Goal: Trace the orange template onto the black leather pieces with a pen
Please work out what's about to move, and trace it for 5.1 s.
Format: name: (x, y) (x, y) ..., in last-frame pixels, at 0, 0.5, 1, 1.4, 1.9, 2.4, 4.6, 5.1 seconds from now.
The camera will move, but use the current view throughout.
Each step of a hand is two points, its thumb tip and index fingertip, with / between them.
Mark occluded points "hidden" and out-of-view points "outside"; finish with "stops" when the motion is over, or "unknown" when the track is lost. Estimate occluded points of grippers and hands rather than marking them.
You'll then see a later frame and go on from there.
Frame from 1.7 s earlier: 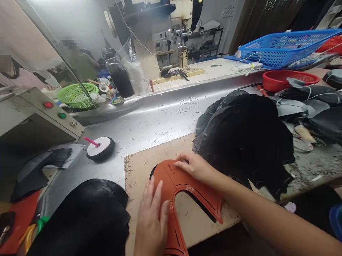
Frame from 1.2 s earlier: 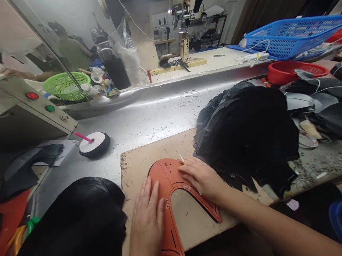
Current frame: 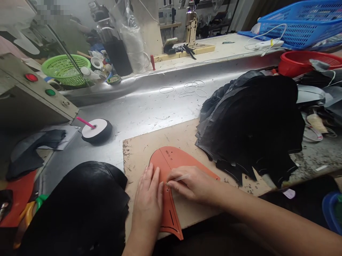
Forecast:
white marking pen: (179, 178) (181, 178) (205, 161) (201, 164) (197, 166) (189, 199) hidden hidden
black U-shaped leather piece: hidden hidden hidden hidden hidden hidden (90, 202) (81, 202)
left hand: (161, 183)/(160, 169) (162, 183)/(160, 168) (161, 183)/(160, 166) (161, 182)/(160, 166) (162, 182)/(160, 167) (162, 184)/(160, 169) (78, 192)/(75, 182) (49, 201)/(51, 200)
right hand: (169, 183)/(169, 185) (170, 184)/(169, 186) (195, 163)/(193, 171) (193, 166)/(191, 171) (190, 167)/(187, 170) (182, 205)/(176, 206) unknown

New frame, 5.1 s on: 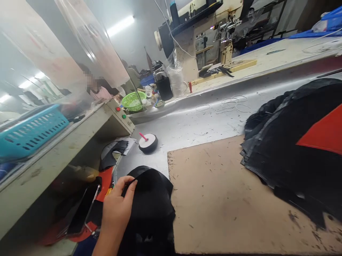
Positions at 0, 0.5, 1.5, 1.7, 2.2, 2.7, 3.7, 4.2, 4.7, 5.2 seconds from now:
white marking pen: hidden hidden (240, 185) (241, 187) (231, 192) (218, 193) (243, 182) (224, 226) (256, 222) (290, 220)
black U-shaped leather piece: (150, 188) (212, 176) hidden hidden hidden hidden hidden hidden hidden hidden
left hand: (136, 181)/(135, 181) (200, 164)/(200, 165) (200, 192)/(201, 177) (199, 192)/(201, 177) (199, 191)/(201, 177) (199, 191)/(202, 178) (199, 189)/(202, 176) (201, 191)/(202, 178) (202, 190)/(202, 177) (204, 188)/(202, 174)

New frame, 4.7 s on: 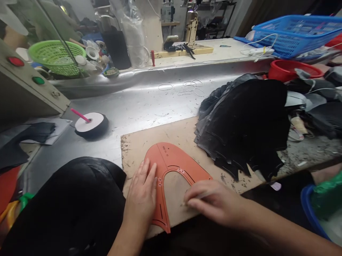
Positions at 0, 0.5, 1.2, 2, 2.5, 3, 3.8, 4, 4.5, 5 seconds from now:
orange U-shaped template: (166, 159) (167, 157) (167, 158) (165, 162) (167, 162) (171, 148) (172, 151) (171, 151) (168, 150) (192, 104)
white marking pen: (199, 198) (220, 186) (215, 180) (189, 179) (183, 153) hidden hidden hidden (196, 149) (253, 108)
left hand: (154, 179)/(156, 164) (156, 176)/(155, 161) (156, 177)/(156, 164) (156, 180)/(156, 167) (155, 180)/(156, 168) (140, 181)/(141, 166) (140, 182)/(141, 167) (139, 182)/(140, 167) (152, 177)/(149, 164) (137, 172)/(133, 158)
right hand: (190, 202)/(186, 209) (211, 187)/(207, 192) (204, 185)/(198, 187) (179, 183)/(172, 185) (177, 152)/(181, 154) (185, 143)/(187, 148) (185, 146)/(187, 149) (186, 146)/(186, 149) (184, 142)/(185, 143) (231, 96)/(228, 97)

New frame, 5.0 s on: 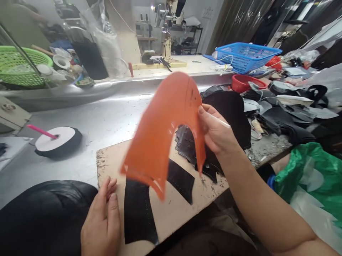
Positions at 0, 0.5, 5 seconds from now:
orange U-shaped template: (168, 117) (170, 220) (183, 201)
white marking pen: (217, 119) (197, 198) (182, 168)
left hand: (116, 194)/(111, 177) (123, 202)/(131, 190) unknown
right hand: (199, 110)/(198, 110) (182, 198)/(181, 201) (168, 172)/(166, 177)

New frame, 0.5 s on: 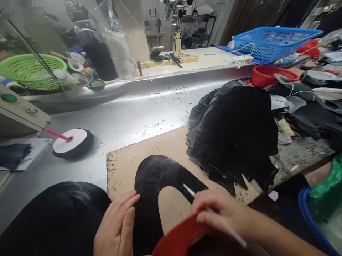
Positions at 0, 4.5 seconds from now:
orange U-shaped template: (182, 238) (196, 217)
white marking pen: (214, 215) (195, 177)
right hand: (195, 213)/(194, 215) (179, 180)/(177, 185)

